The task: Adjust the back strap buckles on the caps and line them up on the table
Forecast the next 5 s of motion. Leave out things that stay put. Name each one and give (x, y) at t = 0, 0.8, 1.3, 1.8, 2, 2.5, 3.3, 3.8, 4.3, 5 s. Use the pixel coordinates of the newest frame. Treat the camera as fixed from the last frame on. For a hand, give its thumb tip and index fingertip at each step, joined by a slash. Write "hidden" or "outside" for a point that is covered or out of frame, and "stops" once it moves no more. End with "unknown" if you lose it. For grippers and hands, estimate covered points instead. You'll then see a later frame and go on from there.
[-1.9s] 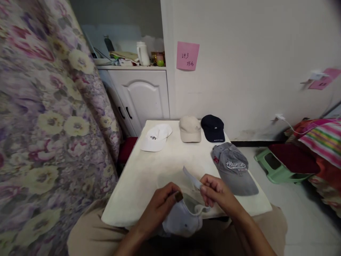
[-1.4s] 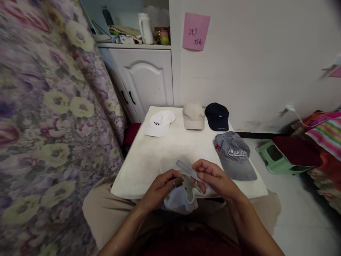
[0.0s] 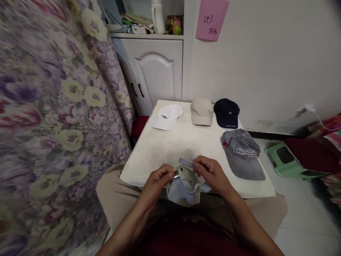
left hand: (175, 171)/(173, 178) (169, 177)/(169, 177) (171, 177)/(171, 181) (172, 177)/(172, 181) (172, 177)/(173, 182) (174, 178)/(173, 182) (176, 178)/(173, 185) (177, 179)/(175, 186) (177, 179)/(176, 184) (176, 178)/(177, 184)
right hand: (193, 164)/(191, 170) (182, 174)/(182, 176) (185, 175)/(185, 177) (186, 175)/(187, 177) (186, 176)/(187, 178) (187, 177)/(189, 180) (184, 178)/(185, 183) stops

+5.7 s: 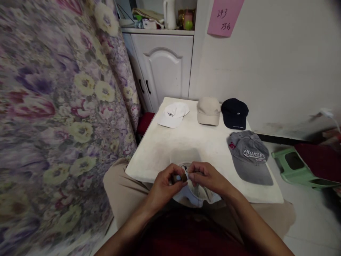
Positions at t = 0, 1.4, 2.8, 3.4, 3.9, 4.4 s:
left hand: (187, 182)/(182, 178) (187, 180)/(188, 174) (192, 184)/(189, 185) (190, 181)/(190, 187) (191, 184)/(188, 189) (191, 183)/(188, 189)
right hand: (189, 176)/(190, 179) (189, 176)/(190, 179) (192, 178)/(194, 183) (195, 180)/(197, 184) stops

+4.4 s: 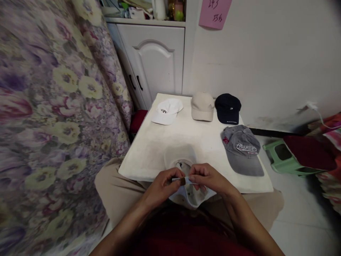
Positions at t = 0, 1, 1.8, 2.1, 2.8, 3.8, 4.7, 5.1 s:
right hand: (188, 178)/(191, 182) (202, 188)/(203, 183) (187, 184)/(184, 178) (187, 185)/(185, 180) (190, 184)/(189, 180) (190, 186)/(191, 181) (189, 184)/(189, 178) (190, 182)/(189, 178)

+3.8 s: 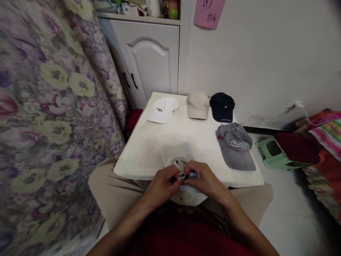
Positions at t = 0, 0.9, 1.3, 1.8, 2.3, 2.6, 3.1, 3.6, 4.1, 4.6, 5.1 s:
left hand: (182, 180)/(179, 185) (182, 173)/(179, 177) (182, 174)/(177, 178) (182, 175)/(176, 179) (185, 179)/(179, 184) (185, 179)/(180, 183) (185, 176)/(182, 181) (184, 176)/(180, 181) (185, 180)/(185, 182) stops

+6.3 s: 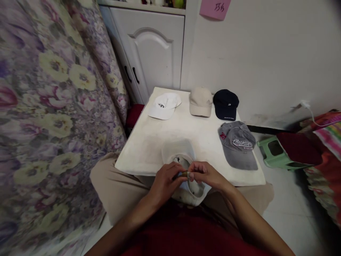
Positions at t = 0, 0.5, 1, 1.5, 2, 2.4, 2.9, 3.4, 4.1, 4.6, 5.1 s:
left hand: (188, 178)/(188, 174) (189, 178)/(189, 175) (191, 179)/(189, 176) (190, 183)/(189, 172) (187, 183)/(189, 174) (185, 185)/(190, 173) (183, 185)/(193, 170) (181, 182)/(189, 173) (190, 181)/(190, 180) stops
right hand: (188, 176)/(190, 177) (188, 175)/(190, 178) (189, 175)/(191, 178) (191, 176)/(193, 178) (191, 179)/(191, 181) (190, 183)/(189, 180) (190, 180)/(192, 179) (195, 179)/(193, 174) (191, 177)/(194, 179) stops

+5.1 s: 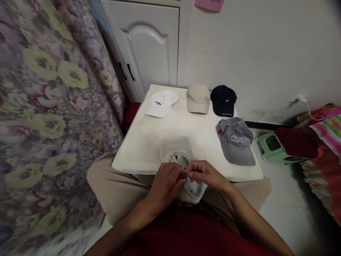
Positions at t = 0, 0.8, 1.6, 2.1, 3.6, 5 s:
left hand: (187, 180)/(185, 177) (182, 175)/(182, 177) (181, 174)/(178, 179) (186, 176)/(183, 182) (181, 173)/(183, 164) (184, 171)/(189, 159)
right hand: (187, 176)/(190, 177) (186, 180)/(184, 174) (187, 180)/(186, 176) (188, 180)/(189, 177) (192, 169)/(191, 169) (191, 170)/(194, 170)

